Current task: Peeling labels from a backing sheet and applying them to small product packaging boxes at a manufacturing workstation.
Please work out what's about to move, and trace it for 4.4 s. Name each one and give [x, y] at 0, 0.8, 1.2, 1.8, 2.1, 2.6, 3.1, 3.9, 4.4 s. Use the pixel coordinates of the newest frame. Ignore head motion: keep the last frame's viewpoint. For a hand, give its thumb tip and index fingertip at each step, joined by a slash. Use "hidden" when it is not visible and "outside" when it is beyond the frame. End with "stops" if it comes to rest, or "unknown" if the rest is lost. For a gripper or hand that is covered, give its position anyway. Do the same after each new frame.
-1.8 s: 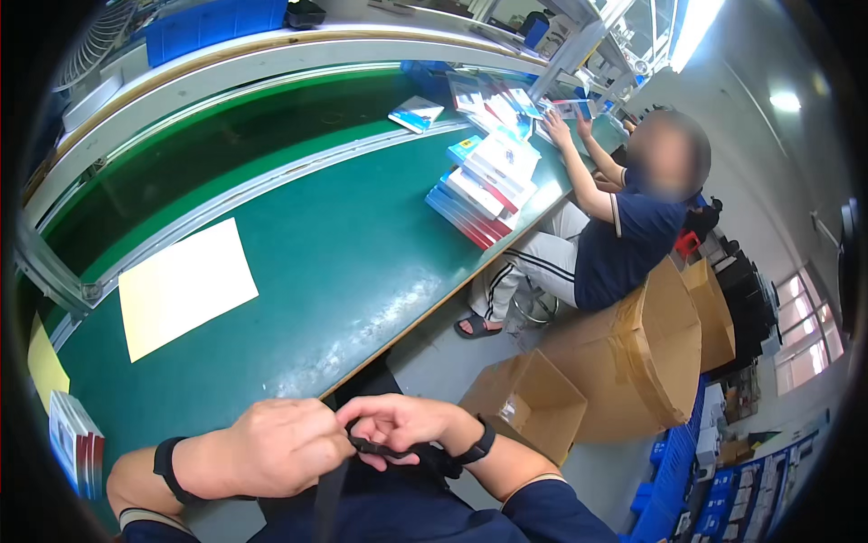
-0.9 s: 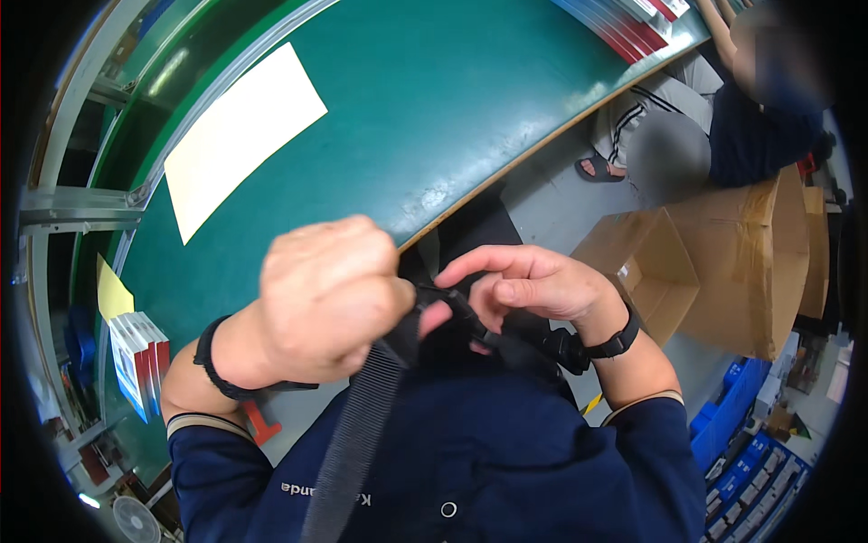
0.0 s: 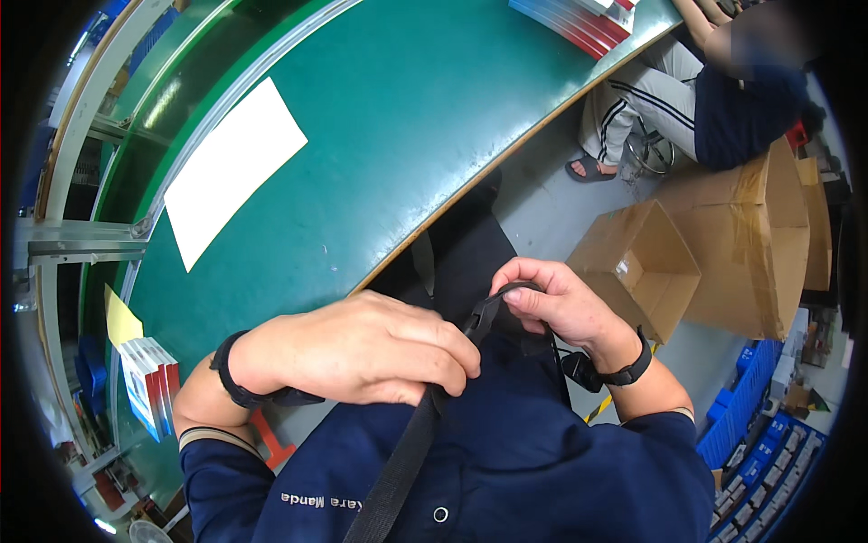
left hand: [439, 414]/[450, 390] [407, 356]/[438, 353] [387, 498]/[420, 496] [414, 434]/[441, 433] [443, 406]/[472, 398] [439, 365]/[464, 348] outside [361, 517]/[370, 502] [421, 456]/[435, 446]
right hand: [504, 292]/[490, 292] [582, 407]/[583, 425] [559, 356]/[564, 373] [531, 354]/[530, 368] [509, 350]/[508, 360] [509, 275]/[509, 279] [467, 257]/[468, 263] stops

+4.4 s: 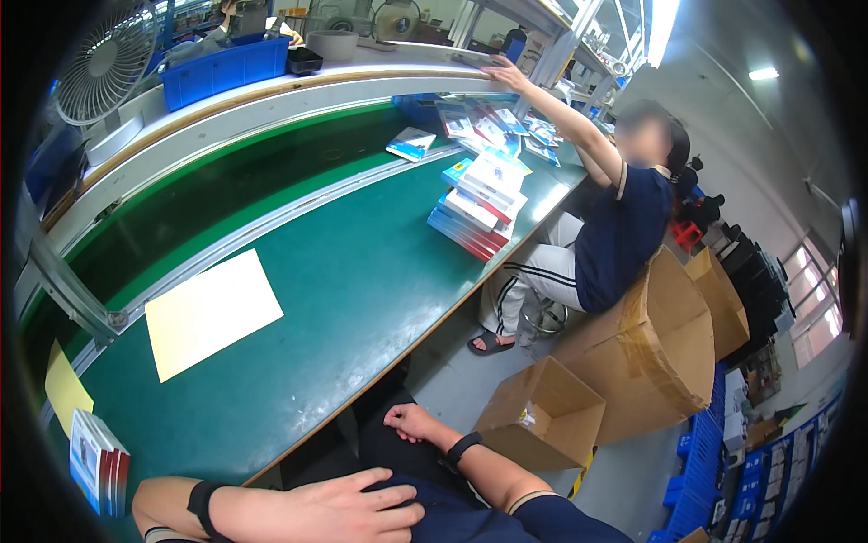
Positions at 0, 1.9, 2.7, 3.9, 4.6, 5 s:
left hand: [381, 542]/[391, 535] outside outside outside [378, 542]/[394, 541] outside

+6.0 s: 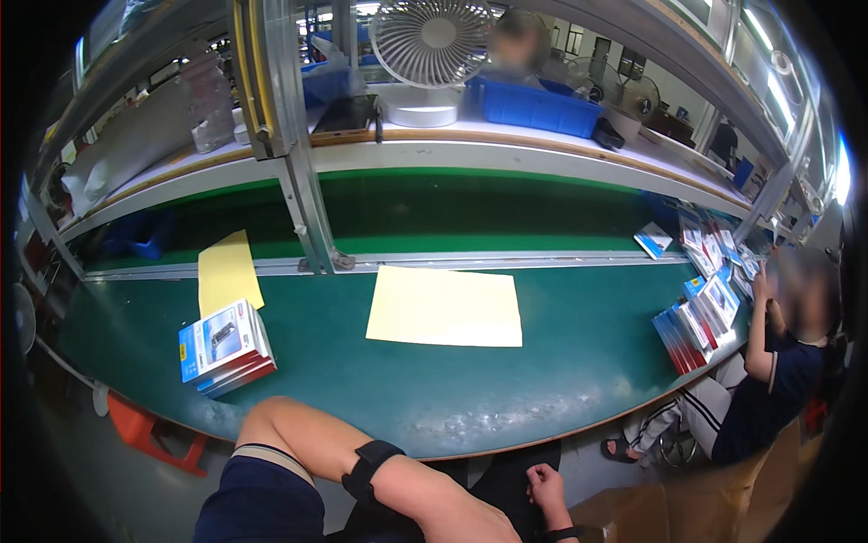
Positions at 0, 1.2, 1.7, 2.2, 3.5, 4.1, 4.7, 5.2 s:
left hand: outside outside outside [521, 535]/[536, 529] [556, 454]/[557, 431] [543, 467]/[566, 435] outside [443, 503]/[454, 459]
right hand: [528, 471]/[527, 474] outside outside outside outside [536, 491]/[527, 463] [544, 461]/[539, 450] [548, 536]/[521, 514]

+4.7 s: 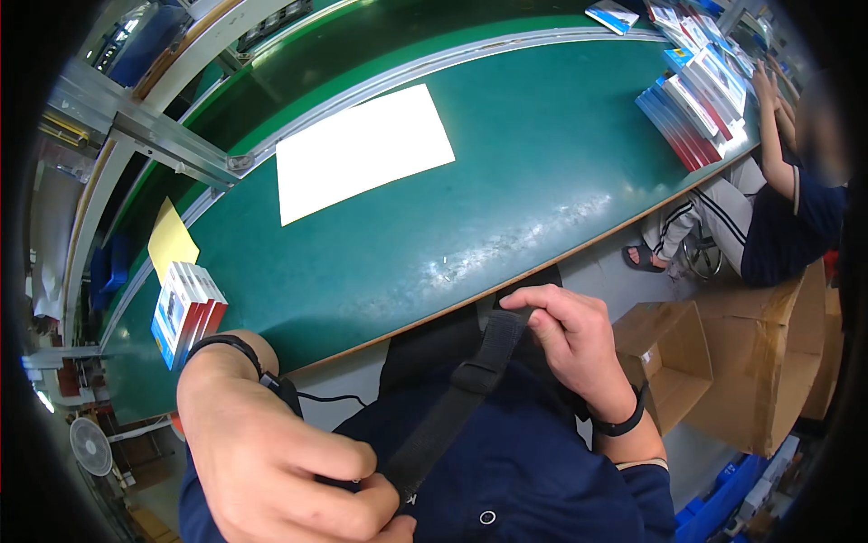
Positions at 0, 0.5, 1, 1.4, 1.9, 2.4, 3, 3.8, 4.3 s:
left hand: [373, 539]/[380, 540] [326, 443]/[338, 372] [412, 440]/[420, 396] [448, 389]/[453, 367] [473, 308]/[492, 285] [456, 310]/[472, 283] [450, 367]/[443, 344] [305, 439]/[278, 451] [328, 393]/[294, 413]
right hand: [526, 313]/[514, 299] [537, 431]/[505, 394] [513, 274]/[507, 287] [479, 240]/[474, 257] [467, 233]/[462, 251] [469, 237]/[469, 258] [511, 198]/[503, 218] [615, 301]/[561, 325] [435, 426]/[379, 360]

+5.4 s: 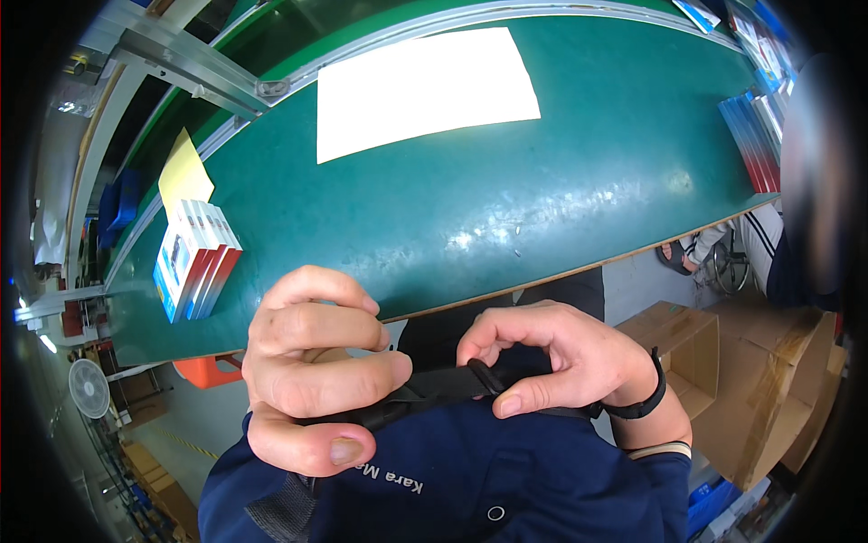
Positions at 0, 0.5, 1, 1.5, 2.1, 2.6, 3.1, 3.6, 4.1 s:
left hand: [385, 422]/[357, 441] [373, 412]/[346, 432] [378, 410]/[352, 415] [432, 407]/[424, 435] [496, 388]/[517, 374] [482, 352]/[500, 344] [482, 321]/[490, 322] [488, 352]/[507, 347] [510, 347]/[544, 340]
right hand: [490, 413]/[461, 363] [524, 395]/[481, 371] [469, 400]/[437, 377] [448, 320]/[441, 312] [484, 317]/[490, 318] [482, 334]/[488, 338] [538, 403]/[532, 390] [535, 362]/[537, 359] [557, 316]/[550, 311]

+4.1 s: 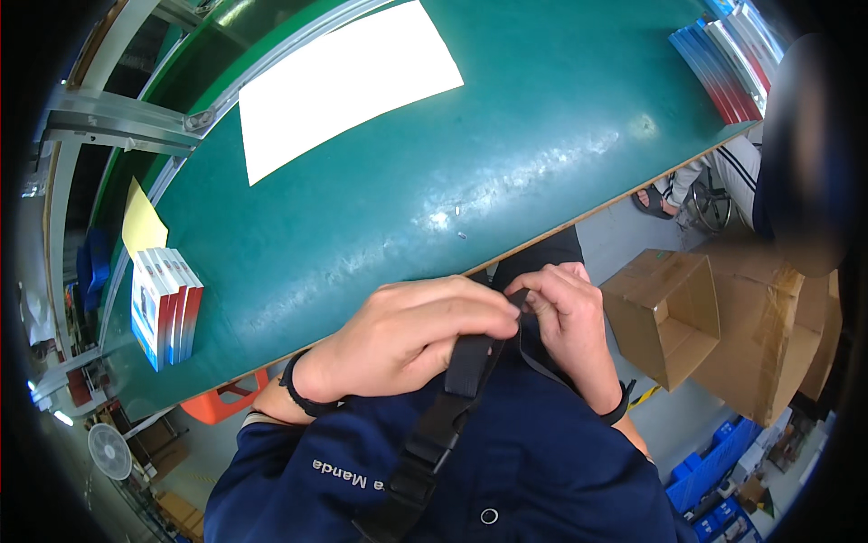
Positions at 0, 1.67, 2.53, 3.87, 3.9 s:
left hand: [476, 336]/[509, 324] [443, 502]/[471, 507] [439, 541]/outside [428, 485]/[431, 488] [433, 486]/[434, 492]
right hand: [528, 291]/[519, 288] [565, 271]/[562, 260] [590, 413]/[570, 397] [589, 385]/[578, 366] [588, 376]/[577, 357]

